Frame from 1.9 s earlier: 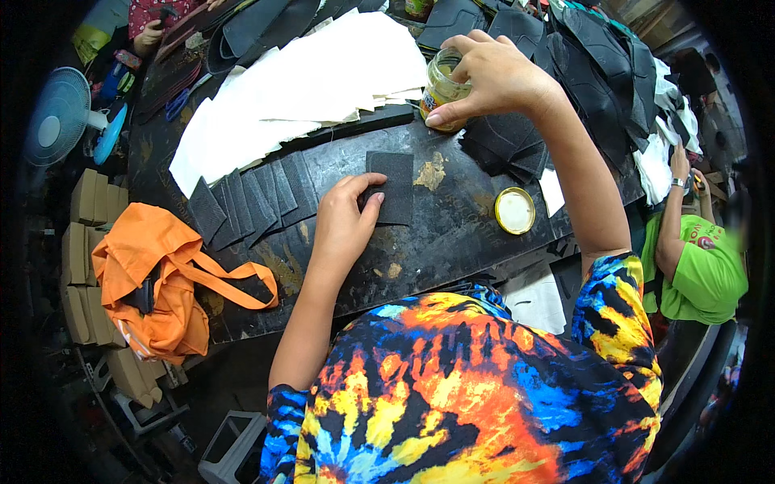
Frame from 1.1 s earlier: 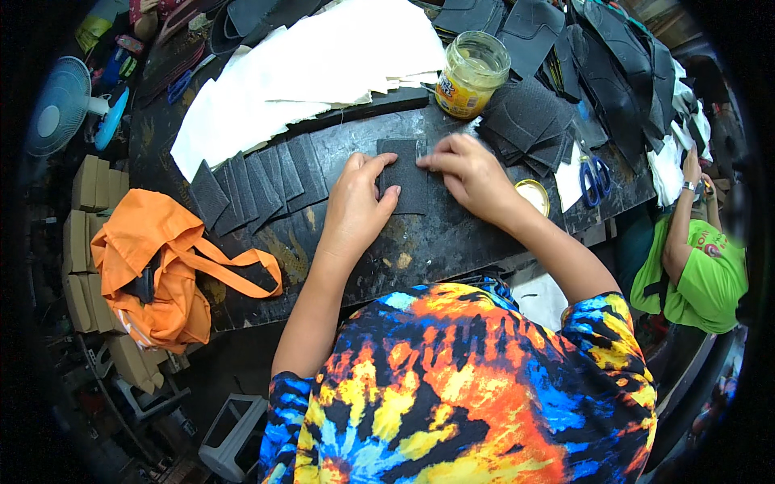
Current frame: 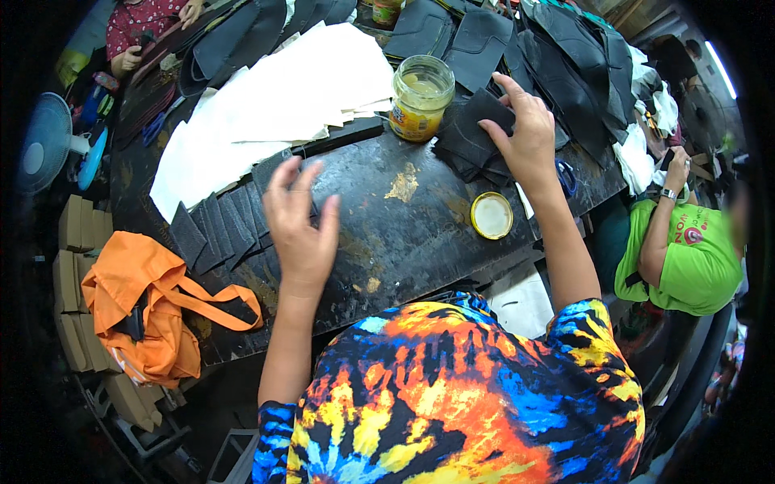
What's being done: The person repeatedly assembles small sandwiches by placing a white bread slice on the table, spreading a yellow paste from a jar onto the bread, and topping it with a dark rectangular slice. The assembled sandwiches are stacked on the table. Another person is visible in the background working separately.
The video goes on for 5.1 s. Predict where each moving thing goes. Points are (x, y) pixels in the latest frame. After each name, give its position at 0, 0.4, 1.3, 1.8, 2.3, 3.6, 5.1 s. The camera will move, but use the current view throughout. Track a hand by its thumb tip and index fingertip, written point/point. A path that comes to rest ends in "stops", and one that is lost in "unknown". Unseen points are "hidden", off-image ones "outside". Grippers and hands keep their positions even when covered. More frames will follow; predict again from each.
black leather rectangle: (477, 126) (417, 170) (372, 205) (373, 207) (372, 207) (263, 188) (263, 188)
black leather rectangle: hidden hidden (471, 135) (471, 135) (471, 135) (453, 154) (376, 192)
left hand: (331, 200)/(320, 168) (396, 202)/(362, 157) (365, 212)/(361, 181) (369, 215)/(364, 187) (368, 214)/(363, 185) (404, 203)/(392, 154) (378, 211)/(378, 180)
right hand: (485, 123)/(496, 72) (446, 155)/(452, 98) (424, 89)/(442, 60) (414, 184)/(394, 173) (418, 246)/(394, 233) (479, 152)/(471, 95) (428, 187)/(411, 176)

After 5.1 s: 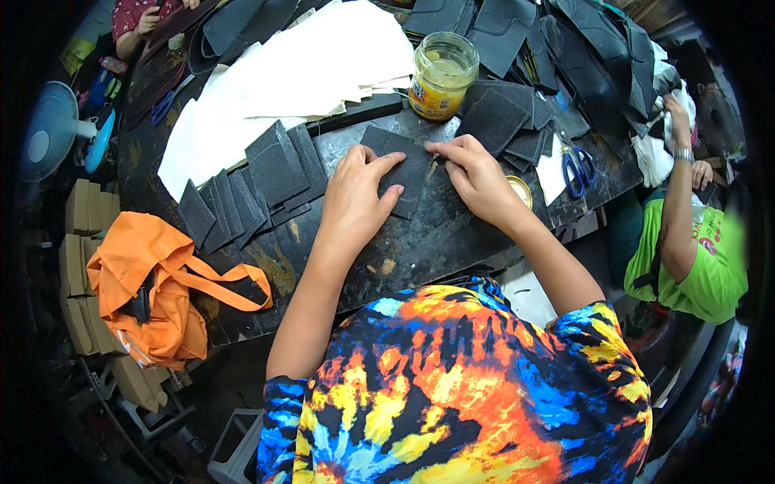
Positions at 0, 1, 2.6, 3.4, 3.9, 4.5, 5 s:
black leather rectangle: (395, 171) (395, 171) (266, 169) (266, 169) (266, 169) (266, 169) hidden
black leather rectangle: (493, 121) (493, 121) (381, 184) (381, 181) (383, 181) (383, 180) (252, 174)
left hand: (397, 190)/(398, 158) (398, 188)/(401, 159) (391, 172)/(388, 141) (370, 184)/(370, 162) (370, 182)/(368, 162) (372, 182)/(371, 160) (245, 187)/(234, 166)
right hand: (450, 167)/(433, 155) (454, 181)/(434, 167) (444, 190)/(436, 118) (430, 156)/(414, 148) (418, 219)/(392, 210) (432, 167)/(414, 155) (518, 127)/(517, 91)

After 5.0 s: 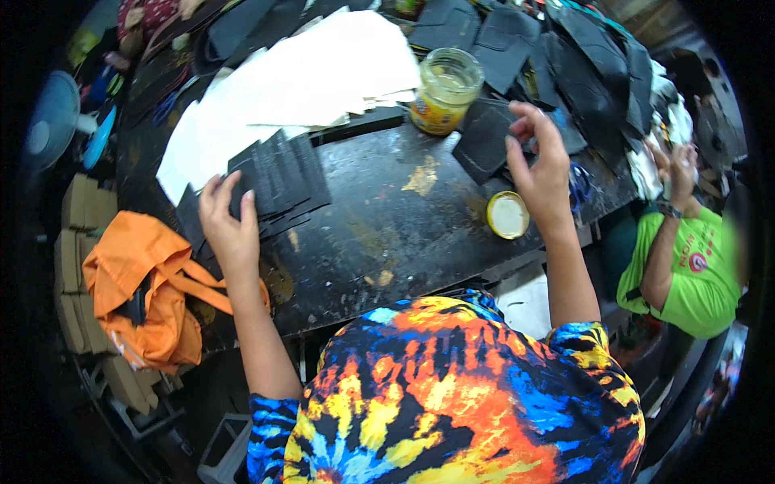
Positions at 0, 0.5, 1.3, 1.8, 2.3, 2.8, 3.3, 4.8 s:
black leather rectangle: (486, 145) (473, 162) (382, 192) (384, 192) (384, 192) (233, 188) stops
black leather rectangle: hidden hidden (490, 132) (490, 132) (490, 132) (490, 132) (455, 159) (368, 193)
left hand: (244, 194)/(234, 172) (414, 218)/(416, 195) (378, 199)/(375, 171) (380, 200)/(377, 171) (381, 198)/(378, 169) (222, 193)/(218, 168) (409, 212)/(380, 161) (369, 204)/(367, 173)
right hand: (514, 144)/(515, 109) (495, 152)/(506, 102) (448, 65)/(474, 50) (424, 175)/(404, 161) (428, 231)/(406, 221) (504, 156)/(510, 115) (476, 178)/(491, 114) (422, 239)/(391, 229)

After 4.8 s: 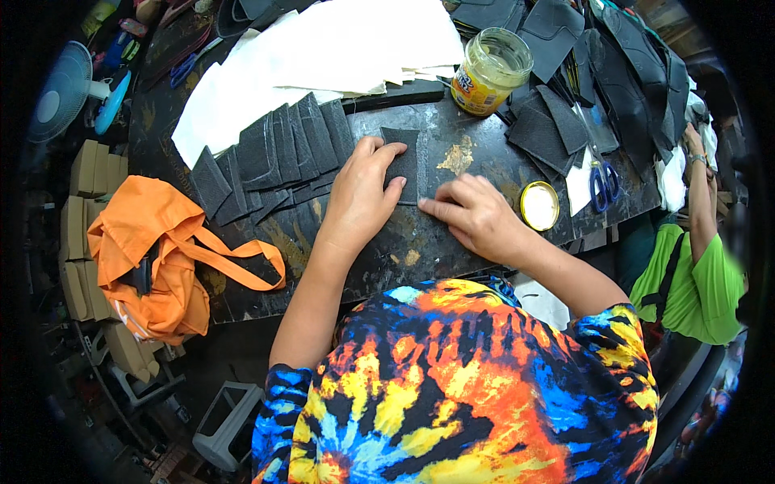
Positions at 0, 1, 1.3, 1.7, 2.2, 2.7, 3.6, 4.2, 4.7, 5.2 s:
black leather rectangle: (400, 167) (245, 157) (243, 159) (243, 159) (243, 159) (243, 159) (243, 159) hidden hidden hidden
black leather rectangle: (539, 138) (539, 138) (537, 131) (418, 177) (421, 162) (413, 166) (367, 134) (242, 157) (227, 167) (227, 167)
black leather rectangle: hidden hidden hidden (546, 139) (546, 139) (546, 139) (546, 139) (546, 139) (535, 162) (405, 165)
left hand: (400, 179)/(400, 147) (270, 149)/(253, 116) (409, 178)/(394, 124) (404, 177)/(385, 115) (410, 166)/(413, 129) (404, 179)/(405, 149) (348, 162)/(354, 137) (242, 155)/(229, 126) (473, 195)/(485, 174) (395, 166)/(396, 141)
right hand: (451, 220)/(421, 207) (554, 131)/(575, 86) (558, 159)/(567, 88) (492, 90)/(515, 43) (526, 34)/(544, 17) (469, 165)/(449, 144) (462, 211)/(437, 192) (558, 151)/(571, 103) (552, 175)/(553, 107) (461, 103)/(489, 54)

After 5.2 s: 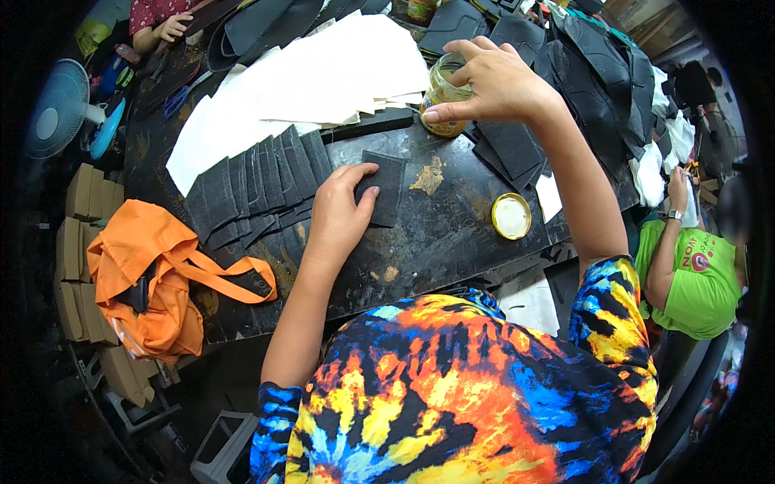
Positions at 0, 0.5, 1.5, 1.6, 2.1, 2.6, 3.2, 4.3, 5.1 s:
black leather rectangle: (381, 189) (384, 191) (316, 168) (220, 185) (220, 187) (210, 203) (210, 203) (210, 203) hidden
black leather rectangle: (510, 145) (510, 145) (510, 145) (510, 145) (510, 145) (438, 199) (388, 189) (388, 189) (203, 212)
left hand: (372, 190)/(372, 167) (376, 195)/(378, 166) (292, 185)/(299, 154) (210, 197)/(206, 167) (224, 181)/(213, 149) (422, 206)/(414, 154) (374, 196)/(378, 183) (376, 199)/(379, 181) (201, 228)/(185, 208)
right hand: (428, 127)/(454, 78) (450, 189)/(447, 177) (441, 227)/(412, 211) (459, 205)/(436, 187) (515, 158)/(528, 110) (472, 192)/(458, 112) (458, 68)/(484, 51) (430, 219)/(404, 209) (494, 171)/(484, 139)

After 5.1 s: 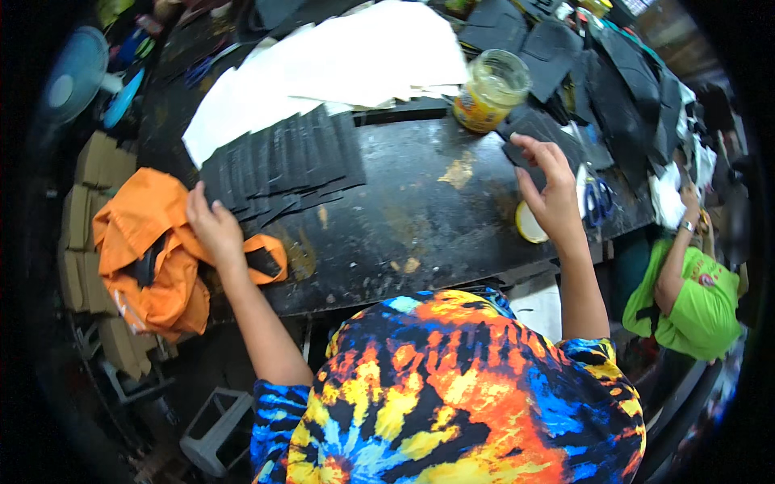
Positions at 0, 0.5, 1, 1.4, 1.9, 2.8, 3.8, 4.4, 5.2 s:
black leather rectangle: (532, 148) (530, 157) (474, 176) (412, 179) (413, 179) (412, 179) (317, 142) stops
black leather rectangle: hidden hidden hidden (540, 162) (540, 162) (540, 162) (540, 162) (453, 172) (419, 189)
left hand: (215, 202)/(200, 181) (211, 177)/(196, 148) (449, 194)/(455, 173) (410, 186)/(411, 156) (411, 184)/(412, 156) (411, 183)/(412, 154) (457, 252)/(449, 196) (444, 261)/(430, 216) (414, 177)/(418, 155)
right hand: (522, 172)/(516, 139) (537, 168)/(557, 122) (484, 193)/(504, 136) (461, 172)/(446, 154) (451, 173)/(430, 148) (452, 216)/(433, 203) (537, 173)/(552, 126) (477, 162)/(469, 112) (479, 105)/(504, 72)

